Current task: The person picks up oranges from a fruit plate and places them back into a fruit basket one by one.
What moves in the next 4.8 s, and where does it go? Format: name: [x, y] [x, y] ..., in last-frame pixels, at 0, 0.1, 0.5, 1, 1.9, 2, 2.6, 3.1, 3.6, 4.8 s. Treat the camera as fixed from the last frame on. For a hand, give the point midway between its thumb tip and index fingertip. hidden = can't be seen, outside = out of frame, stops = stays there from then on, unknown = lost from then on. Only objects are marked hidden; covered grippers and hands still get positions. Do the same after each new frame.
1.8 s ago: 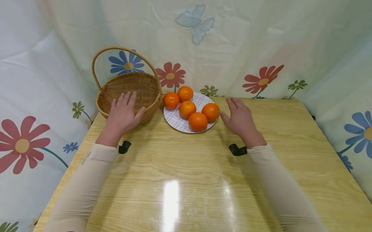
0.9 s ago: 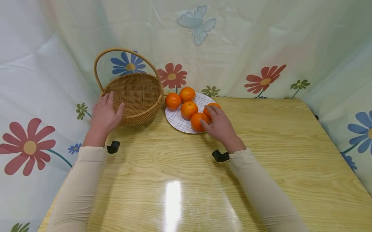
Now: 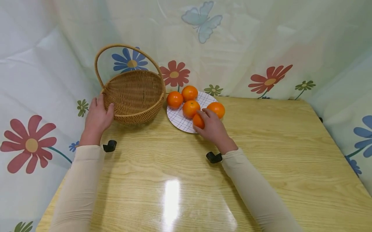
orange: [201, 121] [201, 120] [202, 121] [198, 117] [183, 103] [181, 102] [173, 96] [165, 91] [158, 91] [142, 102]
left hand: [114, 98] [113, 98] [112, 99] [110, 100] [109, 102] [109, 102] [110, 103] [110, 103] stops
right hand: [204, 119] [204, 120] [204, 120] [201, 117] [186, 103] [184, 102] [176, 96] [167, 93] [160, 94] [164, 99]

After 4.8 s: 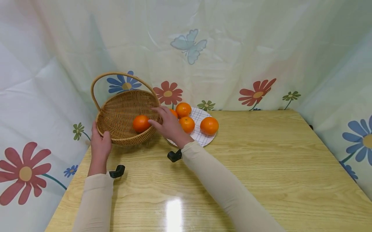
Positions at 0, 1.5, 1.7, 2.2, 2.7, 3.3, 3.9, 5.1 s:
orange: [187, 124] [185, 123] [185, 124] [185, 124] [185, 124] [182, 122] [177, 120] [163, 114]
right hand: [158, 115] [183, 121] [185, 122] [187, 124] [187, 124] [185, 122] [181, 120] [166, 114]

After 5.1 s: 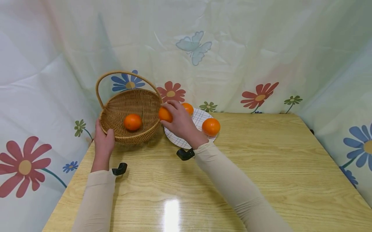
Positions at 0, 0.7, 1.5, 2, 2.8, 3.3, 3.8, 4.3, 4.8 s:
orange: [166, 114] [156, 113] [151, 114] [133, 127] stops
right hand: [169, 114] [160, 112] [154, 112] [157, 114] [173, 119] [181, 121] [188, 121] [196, 119] [201, 120]

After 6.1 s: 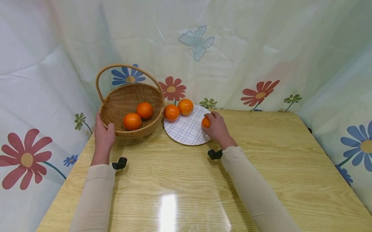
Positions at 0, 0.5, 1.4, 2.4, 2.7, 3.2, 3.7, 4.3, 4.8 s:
orange: [209, 122] [208, 122] [197, 117] [175, 111] [170, 110] [164, 108] [158, 108] [152, 109] [139, 122]
right hand: [212, 122] [211, 122] [201, 116] [180, 110] [175, 109] [169, 108] [162, 108] [157, 108] [159, 111]

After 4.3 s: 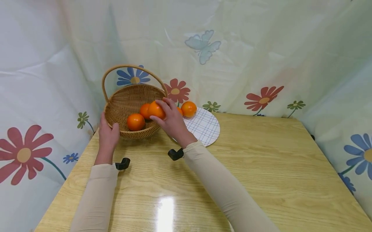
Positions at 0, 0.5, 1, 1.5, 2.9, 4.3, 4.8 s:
orange: [157, 110] [143, 122] stops
orange: [177, 113] [177, 113] [177, 113] [174, 115] [173, 114] [178, 120] [178, 121]
right hand: [161, 110] [163, 113] [171, 114] [177, 114] [177, 114] [183, 120] [185, 122]

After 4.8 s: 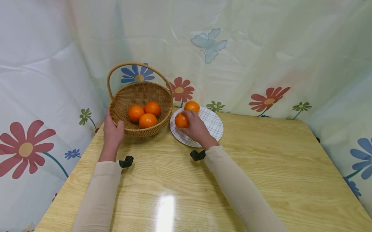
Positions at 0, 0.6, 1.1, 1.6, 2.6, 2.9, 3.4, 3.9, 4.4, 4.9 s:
orange: [182, 121] [182, 120] [180, 118] [174, 115] [157, 112] [153, 112] [146, 116] [129, 120] stops
right hand: [188, 121] [189, 122] [187, 120] [181, 117] [165, 113] [162, 114] [156, 115] [161, 116] [174, 115] [181, 113]

